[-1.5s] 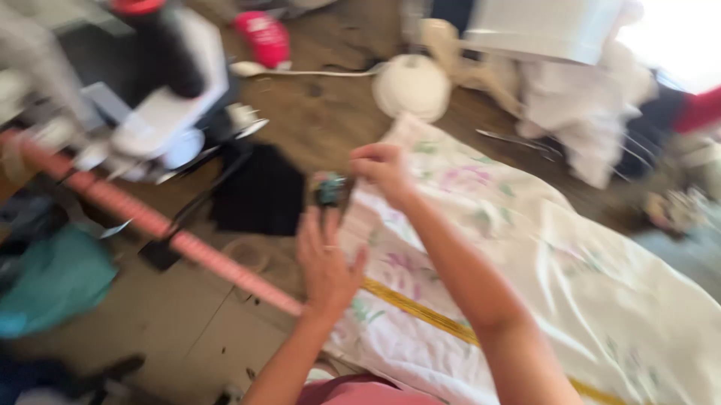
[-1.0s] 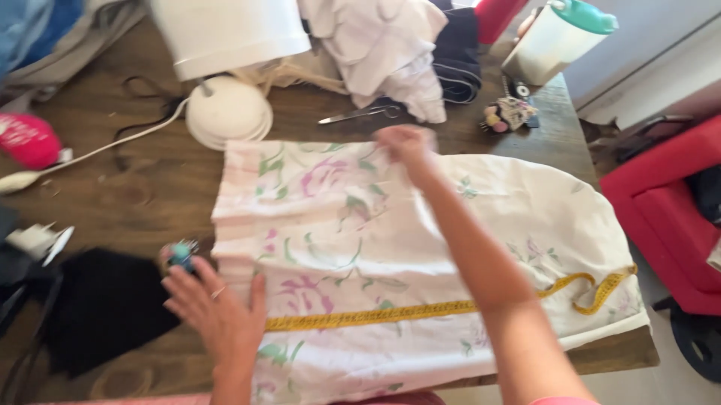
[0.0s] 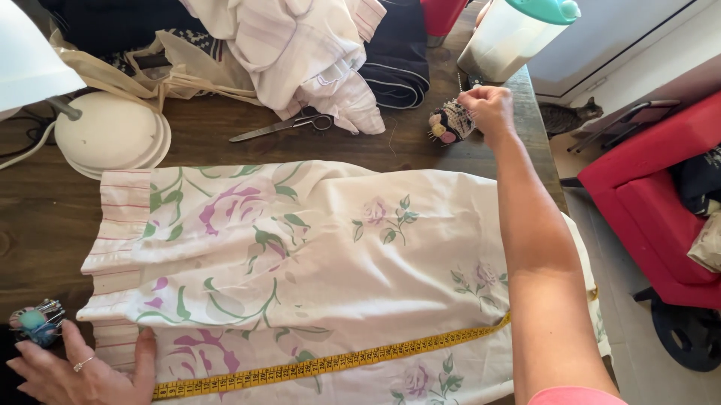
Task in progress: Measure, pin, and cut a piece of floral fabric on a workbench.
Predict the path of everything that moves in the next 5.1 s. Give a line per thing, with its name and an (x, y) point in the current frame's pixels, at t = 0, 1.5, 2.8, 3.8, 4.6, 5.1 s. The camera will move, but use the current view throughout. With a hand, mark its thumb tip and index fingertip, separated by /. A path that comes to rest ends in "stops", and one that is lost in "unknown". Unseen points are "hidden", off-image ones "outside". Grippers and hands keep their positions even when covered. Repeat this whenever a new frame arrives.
yellow measuring tape: (389, 352) (389, 352) (389, 352) (344, 351) (350, 354) (361, 336)
left hand: (148, 334)/(64, 322) (146, 323)/(81, 311) (145, 324)/(85, 310) outside/(147, 380) (223, 402)/(155, 373) unknown
right hand: (457, 97)/(458, 100) (442, 111)/(440, 103) (440, 104)/(446, 105) (428, 340)/(434, 340) outside/(287, 397) (475, 349)/(474, 326)

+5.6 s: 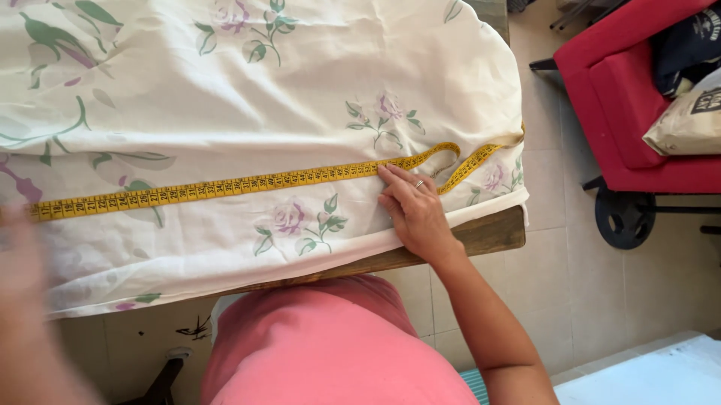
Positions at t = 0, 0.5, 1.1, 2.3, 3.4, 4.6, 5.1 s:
yellow measuring tape: (265, 182) (263, 177) (246, 175) (232, 173) (218, 174) (253, 164) (253, 164)
right hand: (382, 195)/(379, 171) (380, 187)/(381, 182) (376, 187)/(373, 183) (368, 178)/(375, 182) (377, 185)/(385, 192) (375, 176)/(384, 161) unknown

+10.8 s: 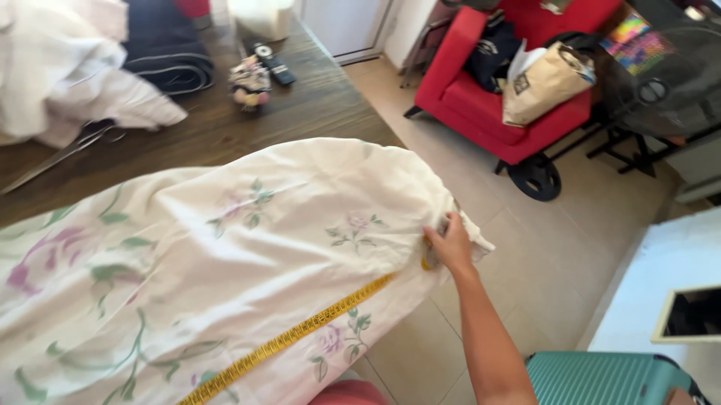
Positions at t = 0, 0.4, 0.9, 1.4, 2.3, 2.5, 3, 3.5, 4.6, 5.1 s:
white floral fabric with ruffled trim: (225, 276) hidden hidden hidden (232, 295) (227, 304) (238, 221) (209, 241) (226, 232) (246, 223)
yellow measuring tape: (310, 326) (330, 284) (314, 289) (291, 285) (196, 265) (196, 265) (196, 265) (196, 265) (313, 223) (507, 173)
right hand: (431, 228)/(448, 214) (501, 180)/(507, 174) (402, 166)/(414, 133) (415, 216)/(419, 209) (359, 193)/(368, 162) (370, 190)/(379, 189) (391, 33)/(393, 43) (356, 153)/(358, 127) (366, 136)/(373, 138) (590, 159)/(606, 138)

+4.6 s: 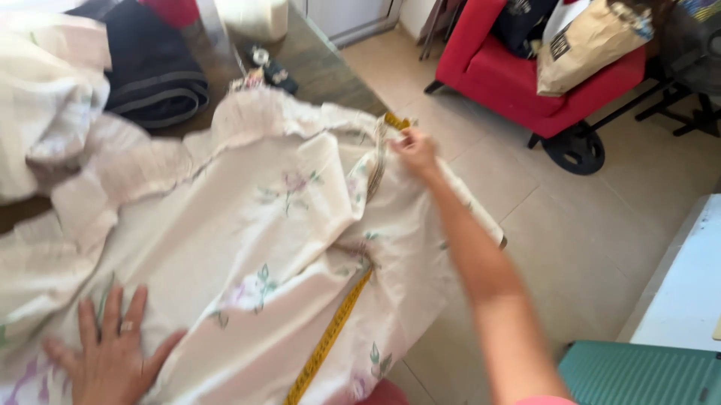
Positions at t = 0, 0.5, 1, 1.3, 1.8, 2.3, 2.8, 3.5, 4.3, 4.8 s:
white floral fabric with ruffled trim: (248, 264) (268, 251) (268, 251) (268, 251) (277, 243) (281, 267) (298, 249) (250, 271) (241, 305) (241, 305)
yellow measuring tape: (338, 321) (578, 225) (522, 301) (318, 398) (346, 385) (344, 386) (343, 387) outside outside outside
left hand: (181, 329)/(140, 288) (181, 338)/(141, 291) (246, 330)/(232, 285) (295, 361)/(295, 363) (368, 319)/(354, 310) (310, 400)/(312, 402) (350, 355)/(341, 350) (373, 391)/(368, 378) outside outside
right hand: (389, 141)/(397, 142) (675, 172)/(701, 146) (507, 351)/(491, 348) (436, 312)/(406, 298) (518, 207)/(518, 212) (502, 225)/(502, 223) (547, 168)/(552, 163) (347, 196)/(344, 168) outside (488, 339)/(456, 313)

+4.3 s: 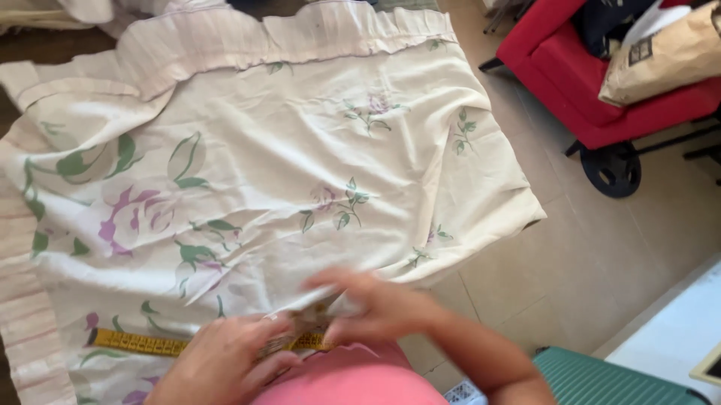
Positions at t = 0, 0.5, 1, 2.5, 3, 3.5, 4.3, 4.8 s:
white floral fabric with ruffled trim: (282, 191) (282, 191) (282, 191) (282, 191) (265, 207) (276, 199) (298, 168) (298, 168)
yellow measuring tape: (299, 332) (322, 339) (221, 232) (263, 215) (314, 210) (310, 206) (300, 196) (290, 202)
left hand: (296, 356)/(285, 338) outside/(131, 382) outside (44, 257)/outside (7, 269)/(10, 260) unknown
right hand: (337, 329)/(322, 291) (509, 283)/(485, 252) unknown

